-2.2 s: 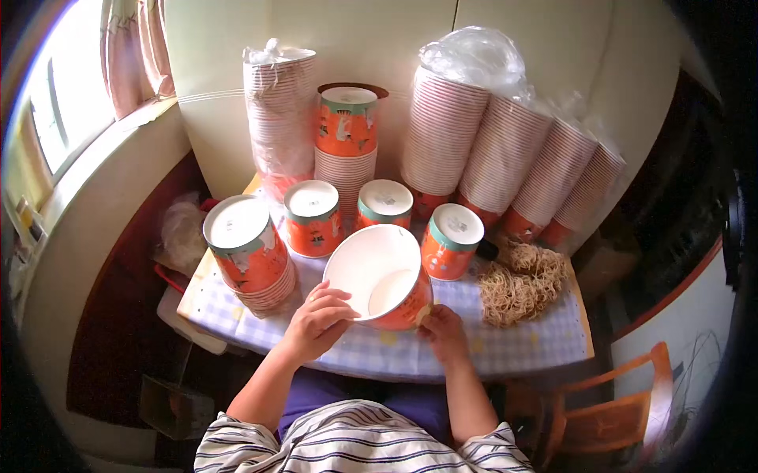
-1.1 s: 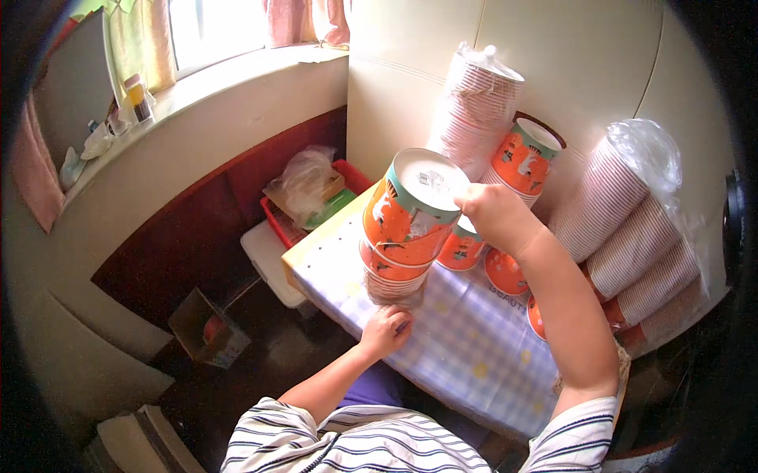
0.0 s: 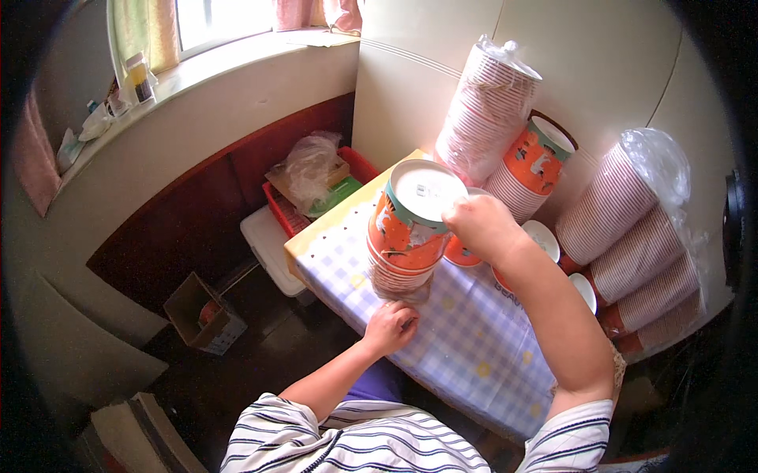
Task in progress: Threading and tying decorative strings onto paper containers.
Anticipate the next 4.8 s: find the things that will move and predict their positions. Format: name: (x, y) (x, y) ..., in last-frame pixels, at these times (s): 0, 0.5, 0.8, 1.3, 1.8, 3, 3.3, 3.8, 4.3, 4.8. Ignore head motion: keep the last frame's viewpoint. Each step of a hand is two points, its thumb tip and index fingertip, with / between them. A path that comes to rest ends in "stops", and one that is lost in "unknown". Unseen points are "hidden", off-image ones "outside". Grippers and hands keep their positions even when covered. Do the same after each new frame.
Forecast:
right hand: (459, 222)/(457, 221) (456, 229)/(453, 228) (451, 232)/(449, 230) (452, 230)/(446, 224) (459, 218)/(452, 216) (450, 226)/(445, 224) (449, 229)/(446, 229) (450, 235)/(446, 227) (446, 307)/(449, 283) (431, 317)/(439, 299)

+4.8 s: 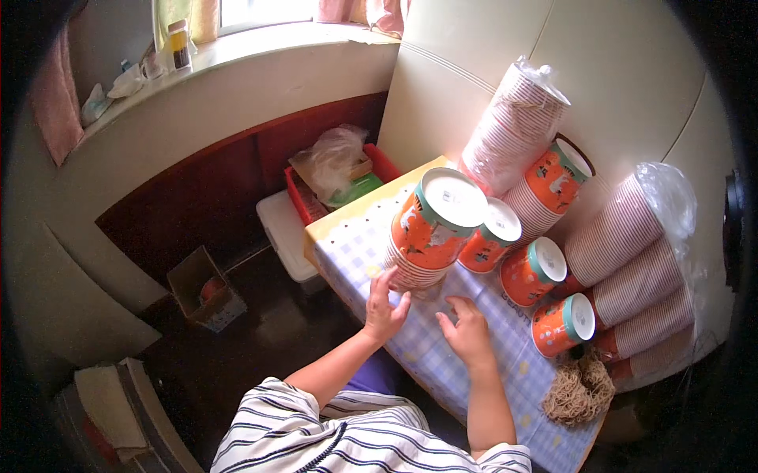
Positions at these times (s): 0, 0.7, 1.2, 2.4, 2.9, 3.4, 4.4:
left hand: (406, 296)/(396, 269) (420, 297)/(408, 267) (414, 306)/(412, 288) (414, 280)/(387, 238) (417, 277)/(390, 233) (418, 277)/(391, 233) (416, 270)/(379, 232)
right hand: (440, 316)/(449, 299) (434, 321)/(441, 307) (460, 270)/(470, 258) (467, 229)/(465, 221) (468, 232)/(467, 224) (466, 228)/(464, 220) (469, 218)/(468, 212)

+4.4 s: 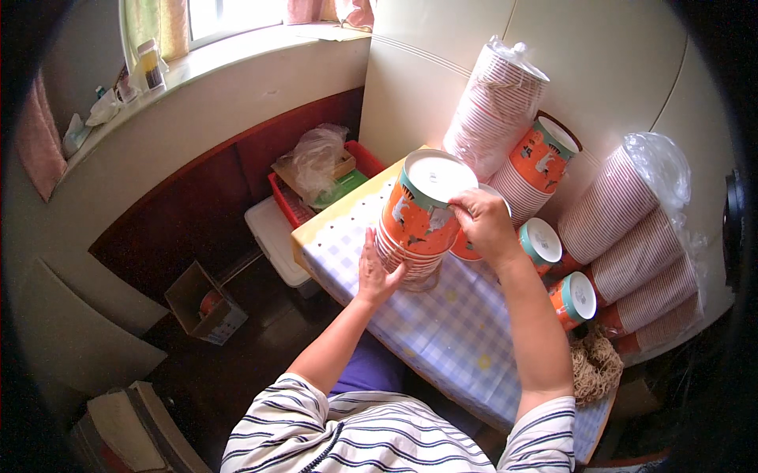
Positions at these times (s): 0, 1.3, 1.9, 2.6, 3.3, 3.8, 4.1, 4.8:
orange paper bucket with teal band: (429, 201) (425, 205) (426, 205) (427, 206) (433, 205) (441, 209) (440, 216) (441, 218)
stack of orange paper buckets with strings: (410, 261) (410, 261) (410, 261) (412, 259) (415, 259) (421, 262) (419, 270) (420, 273)
left hand: (408, 263)/(366, 228) (404, 259)/(375, 229) (402, 259)/(375, 230) (380, 231)/(381, 212) (386, 257)/(383, 239) (391, 233)/(390, 216) (396, 248)/(387, 221) (409, 273)/(396, 223)
right hand: (455, 207)/(452, 200) (450, 212)/(448, 206) (451, 213)/(445, 207) (447, 261)/(453, 241) (456, 255)/(455, 241) (457, 261)/(457, 248) (462, 269)/(461, 255) (453, 270)/(466, 247)

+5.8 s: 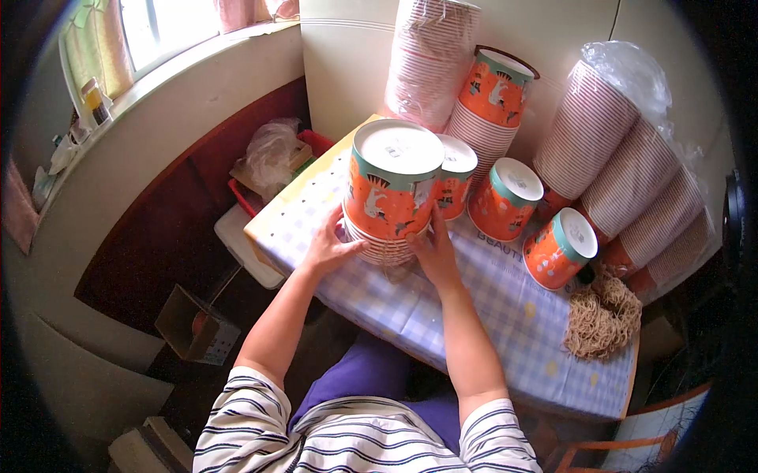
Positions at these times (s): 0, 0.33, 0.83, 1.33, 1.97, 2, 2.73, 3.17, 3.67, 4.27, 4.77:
left hand: (369, 245)/(349, 199) (369, 246)/(347, 199) (370, 247)/(349, 203) (369, 248)/(349, 203) (361, 241)/(336, 196) (361, 240)/(337, 196) (362, 244)/(339, 192) (363, 242)/(332, 193) (362, 241)/(339, 194) stops
right hand: (407, 234)/(434, 200) (401, 239)/(433, 201) (400, 245)/(431, 205) (397, 244)/(427, 204) (405, 237)/(429, 204) (405, 237)/(430, 202) (401, 239)/(429, 201) (411, 230)/(443, 198) (407, 188)/(414, 167) (403, 174)/(411, 169) (402, 179)/(409, 174)

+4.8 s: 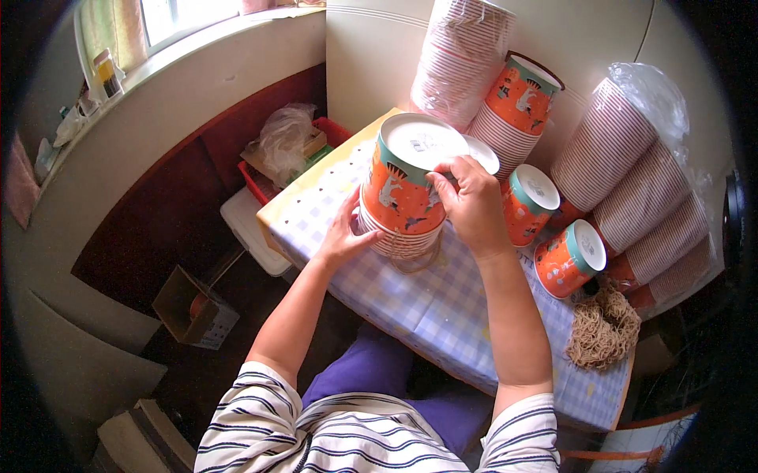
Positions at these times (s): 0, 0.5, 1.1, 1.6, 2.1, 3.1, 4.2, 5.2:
left hand: (384, 234)/(361, 186) (382, 234)/(358, 184) (376, 230)/(355, 186) (375, 229)/(356, 187) (375, 229)/(357, 187) (369, 219)/(355, 184) (352, 202)/(349, 188) (381, 234)/(358, 188)
right hand: (434, 176)/(442, 172) (442, 187)/(449, 166) (418, 256)/(435, 238) (410, 253)/(418, 250) (435, 260)/(438, 247) (430, 254)/(439, 232) (482, 263)/(481, 258) (434, 194)/(444, 168)

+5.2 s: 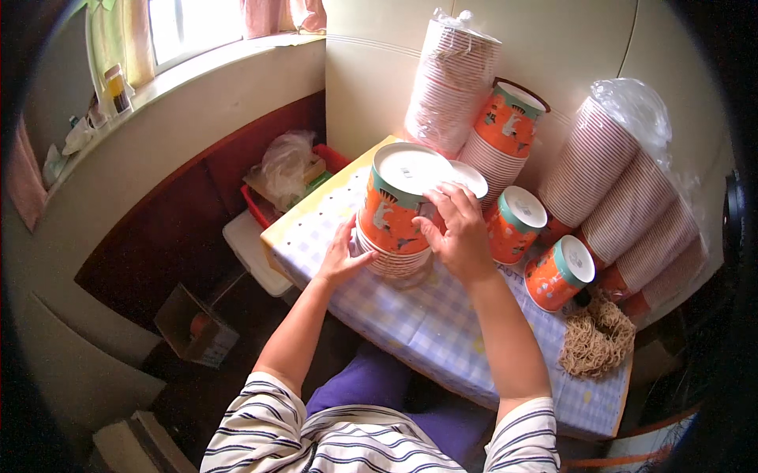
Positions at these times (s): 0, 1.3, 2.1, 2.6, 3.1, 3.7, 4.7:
orange paper bucket with teal band: (467, 189) (467, 189) (467, 189) (467, 189) (467, 189) (490, 157) (510, 301)
left hand: (377, 255)/(356, 212) (380, 254)/(359, 214) (370, 246)/(352, 212) (359, 260)/(358, 247) (466, 303)/(469, 297) (471, 303)/(471, 295) (459, 268)/(462, 264)
right hand: (424, 217)/(432, 193) (421, 194)/(428, 194) (458, 261)/(464, 249) (470, 297)/(472, 293) (488, 252)/(493, 245) (500, 182)/(511, 178) (521, 333)/(514, 330)

